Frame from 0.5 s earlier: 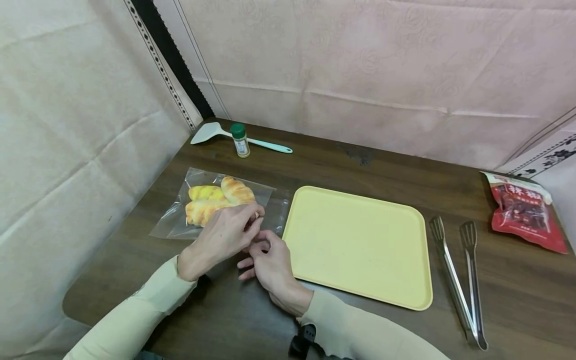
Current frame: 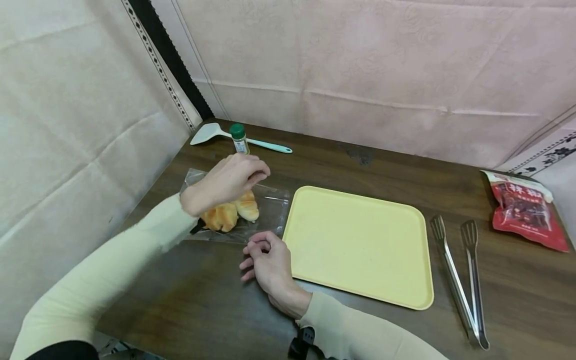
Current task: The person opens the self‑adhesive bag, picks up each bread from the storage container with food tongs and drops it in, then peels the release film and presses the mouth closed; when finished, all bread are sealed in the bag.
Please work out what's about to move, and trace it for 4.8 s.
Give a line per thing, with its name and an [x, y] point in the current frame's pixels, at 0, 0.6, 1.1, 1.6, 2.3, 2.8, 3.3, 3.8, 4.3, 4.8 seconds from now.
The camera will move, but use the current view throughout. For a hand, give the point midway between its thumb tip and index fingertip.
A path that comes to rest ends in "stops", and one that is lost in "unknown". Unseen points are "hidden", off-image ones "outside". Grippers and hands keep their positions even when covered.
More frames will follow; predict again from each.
left hand: [265, 179] [271, 191] [252, 164] [198, 144] [166, 158] [184, 154] [204, 156] [225, 164] [229, 171] [233, 172]
right hand: [245, 242] [244, 244] [253, 235] [277, 196] [276, 181] [286, 182] [286, 161] [224, 160] [236, 164] [244, 166]

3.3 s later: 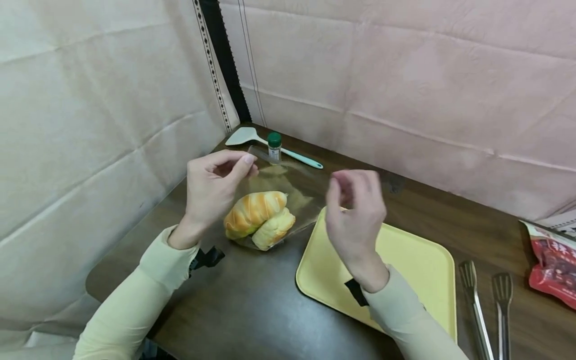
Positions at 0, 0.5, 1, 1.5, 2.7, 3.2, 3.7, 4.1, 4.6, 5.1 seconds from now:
thin clear release film strip: hidden hidden hidden hidden [294, 173] [322, 178] [359, 185] [384, 192] [406, 217] [430, 235]
left hand: [252, 159] [270, 170] [274, 178] [277, 179] [276, 173] [266, 162] [260, 157] [255, 153] [253, 150] [252, 148]
right hand: [328, 176] [272, 167] [283, 172] [290, 176] [295, 173] [329, 180] [368, 191] [396, 201] [429, 225] [465, 245]

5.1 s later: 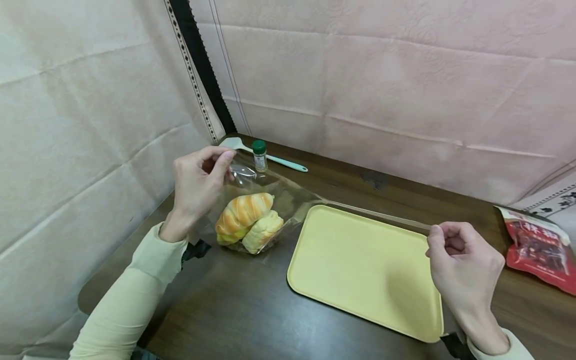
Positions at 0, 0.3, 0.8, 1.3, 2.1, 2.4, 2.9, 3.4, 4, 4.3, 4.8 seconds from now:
clear plastic bag of bread: [254, 213] [254, 214] [253, 213] [254, 213] [254, 213] [254, 214] [253, 218] [254, 221] stops
thin clear release film strip: [376, 214] [383, 220] [379, 277] [363, 287] stops
left hand: [232, 154] [233, 155] [235, 155] [235, 154] [231, 162] [231, 165] [223, 169] [218, 174] [231, 178] [234, 180] [243, 183]
right hand: [436, 230] [441, 236] [413, 255] [403, 225] [304, 201] [306, 201] [308, 207] [308, 217] [322, 200] [262, 182] [241, 191]

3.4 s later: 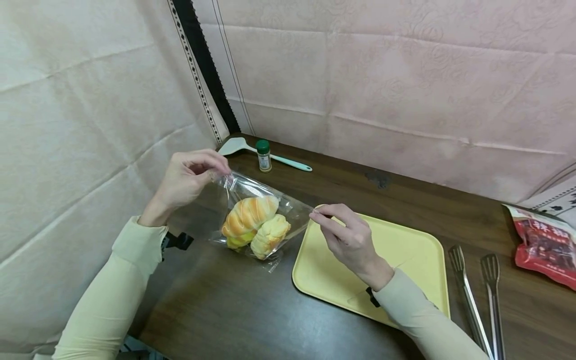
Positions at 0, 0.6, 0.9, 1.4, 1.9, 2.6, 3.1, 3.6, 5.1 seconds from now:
clear plastic bag of bread: [258, 221] [257, 222] [258, 224] [257, 224] [257, 224] [254, 223] [253, 224] [251, 234] [256, 222]
left hand: [222, 174] [235, 178] [238, 180] [247, 183] [245, 181] [240, 178] [236, 182] [222, 196] [245, 166]
right hand: [313, 217] [327, 199] [267, 182] [245, 191] [271, 204] [298, 216] [303, 221] [302, 228] [311, 187]

